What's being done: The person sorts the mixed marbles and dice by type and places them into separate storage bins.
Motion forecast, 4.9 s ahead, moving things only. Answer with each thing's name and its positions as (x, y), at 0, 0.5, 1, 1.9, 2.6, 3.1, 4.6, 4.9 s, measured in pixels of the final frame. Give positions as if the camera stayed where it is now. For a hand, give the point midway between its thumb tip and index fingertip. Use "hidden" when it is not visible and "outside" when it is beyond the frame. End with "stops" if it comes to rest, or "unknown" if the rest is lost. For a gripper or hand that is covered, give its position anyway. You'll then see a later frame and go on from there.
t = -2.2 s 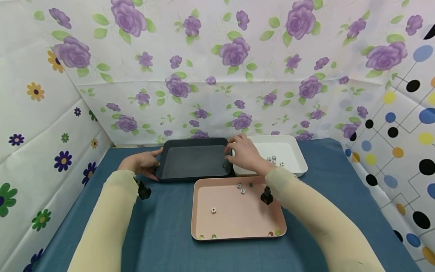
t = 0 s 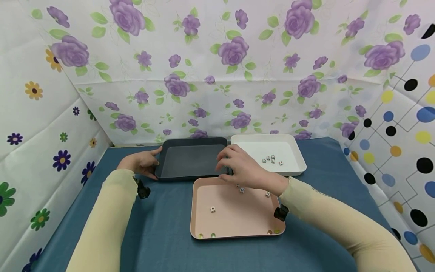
right hand: (216, 174) (213, 189) (212, 202) (210, 217) (210, 227) (210, 231) (211, 232) (212, 226)

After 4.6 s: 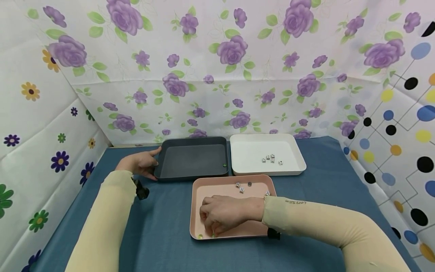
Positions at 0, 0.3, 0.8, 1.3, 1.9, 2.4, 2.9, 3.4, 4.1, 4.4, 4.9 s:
green glass marble: hidden hidden (214, 221) (216, 208) (218, 188) (218, 173) (222, 161) (222, 151) (222, 147) (222, 154) (222, 163)
right hand: (210, 232) (211, 227) (212, 217) (214, 206) (216, 188) (217, 173) (220, 161) (221, 151) (220, 148) (220, 153) (219, 162)

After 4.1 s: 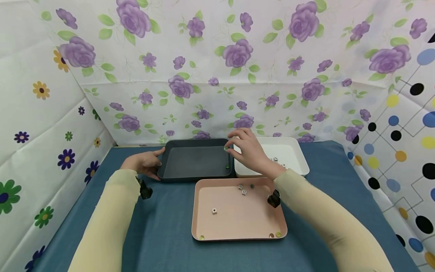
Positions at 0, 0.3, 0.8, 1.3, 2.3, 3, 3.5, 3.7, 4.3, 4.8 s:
green glass marble: (226, 149) (225, 155) (225, 165) (225, 170) hidden hidden hidden hidden hidden (168, 161)
right hand: (224, 150) (223, 155) (222, 163) (223, 165) (227, 159) (221, 164) (215, 174) (213, 177) (209, 186) (207, 191)

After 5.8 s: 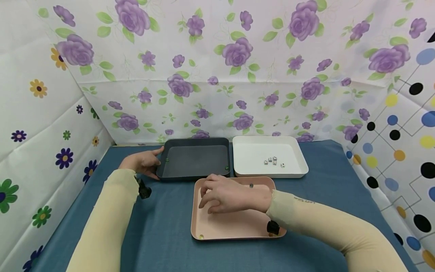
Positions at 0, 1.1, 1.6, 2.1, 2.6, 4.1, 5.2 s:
yellow-green glass marble: (201, 236) (201, 236) (201, 236) (201, 236) (201, 237) (219, 172) (227, 144)
right hand: (203, 208) (201, 227) (200, 232) (200, 233) (199, 233) (218, 173) (226, 146)

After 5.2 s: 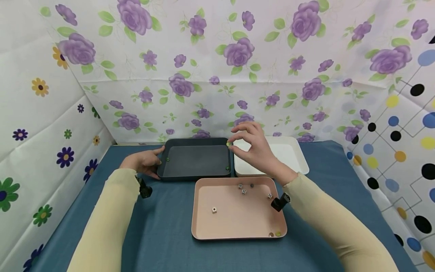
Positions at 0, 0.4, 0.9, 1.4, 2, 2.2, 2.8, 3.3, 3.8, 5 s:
yellow-green glass marble: (228, 144) (227, 141) (225, 159) (225, 167) (201, 164) (192, 164) (167, 161) stops
right hand: (227, 146) (225, 142) (224, 159) (223, 162) (226, 157) (228, 156) (233, 153) (238, 152) (237, 155) (218, 179)

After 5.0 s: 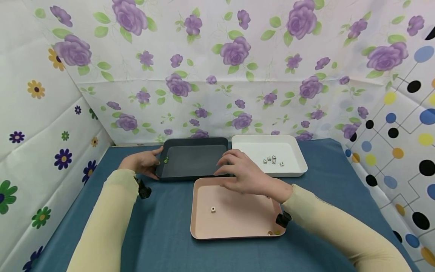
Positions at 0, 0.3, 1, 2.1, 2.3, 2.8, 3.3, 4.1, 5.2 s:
white die: (213, 209) (213, 209) (213, 209) (212, 209) (212, 209) (211, 207) (209, 197) (218, 172) (231, 157)
right hand: (216, 178) (213, 186) (211, 203) (211, 206) (210, 207) (209, 205) (209, 194) (218, 171) (231, 156)

